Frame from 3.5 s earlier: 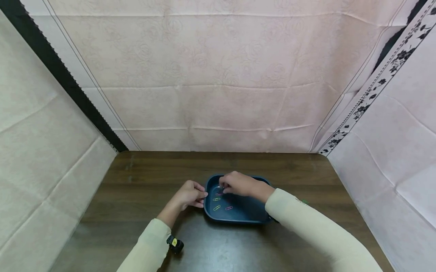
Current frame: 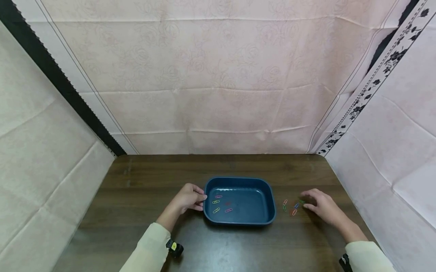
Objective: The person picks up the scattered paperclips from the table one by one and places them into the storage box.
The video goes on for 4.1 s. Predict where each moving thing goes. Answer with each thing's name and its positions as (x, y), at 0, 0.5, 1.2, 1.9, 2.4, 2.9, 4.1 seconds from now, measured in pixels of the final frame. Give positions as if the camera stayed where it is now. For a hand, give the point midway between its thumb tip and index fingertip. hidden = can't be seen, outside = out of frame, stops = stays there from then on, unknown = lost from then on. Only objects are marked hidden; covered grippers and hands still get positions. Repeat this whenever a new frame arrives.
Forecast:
green paperclip: (302, 202) (302, 202) (302, 202) (302, 202) (298, 200) (292, 196) (269, 189)
right hand: (300, 200) (301, 203) (302, 202) (301, 203) (298, 199) (291, 196) (269, 187)

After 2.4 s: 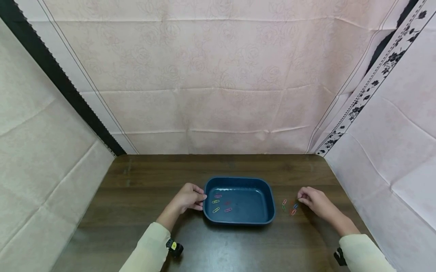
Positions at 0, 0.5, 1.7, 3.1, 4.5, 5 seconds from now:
green paperclip: (297, 199) (291, 196) (269, 189) (238, 194) (227, 196) (226, 198)
right hand: (298, 199) (290, 195) (269, 187) (237, 193) (225, 196) (224, 198)

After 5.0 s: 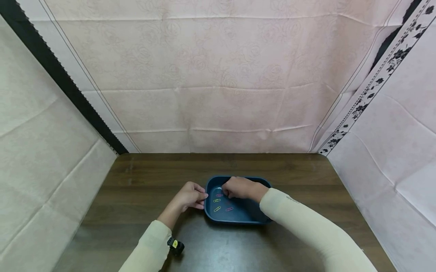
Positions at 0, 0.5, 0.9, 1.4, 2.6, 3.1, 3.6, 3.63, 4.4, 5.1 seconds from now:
right hand: (225, 197) (226, 197) (227, 196) (233, 194) (258, 189) (273, 189) (283, 192) (283, 192) (284, 198) (283, 200)

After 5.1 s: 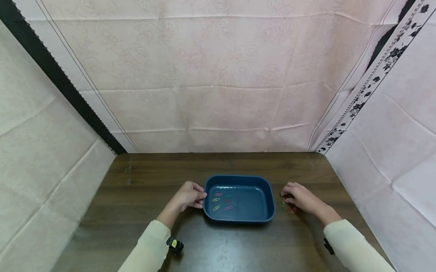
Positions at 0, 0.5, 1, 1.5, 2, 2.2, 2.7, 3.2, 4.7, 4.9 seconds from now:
pink paperclip: (284, 199) (284, 199) (284, 199) (284, 198) (281, 193) (277, 191) (268, 189) (257, 192) (243, 201) (241, 202)
right hand: (282, 199) (283, 200) (282, 200) (283, 198) (281, 193) (278, 192) (268, 188) (256, 192) (243, 200) (241, 201)

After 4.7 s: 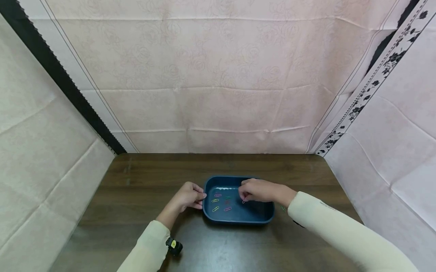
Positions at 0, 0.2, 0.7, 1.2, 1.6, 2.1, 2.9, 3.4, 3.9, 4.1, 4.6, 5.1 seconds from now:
right hand: (242, 201) (240, 202) (237, 206) (237, 209) (237, 210) (237, 208) (243, 195) (256, 190) (271, 188) (276, 189) (284, 194) (289, 197)

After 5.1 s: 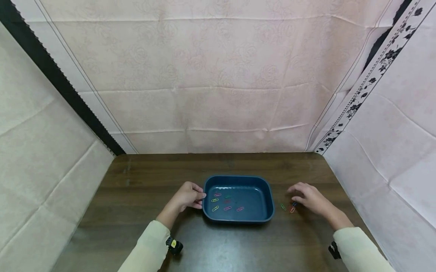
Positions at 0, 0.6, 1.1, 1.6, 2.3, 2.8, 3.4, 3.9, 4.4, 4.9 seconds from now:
blue paperclip: (295, 203) (295, 203) (294, 203) (292, 202) (288, 200) (282, 194) (271, 191) (262, 190) (253, 192) (246, 194)
right hand: (288, 195) (288, 199) (289, 200) (289, 200) (286, 198) (281, 192) (270, 189) (261, 189) (252, 191) (246, 194)

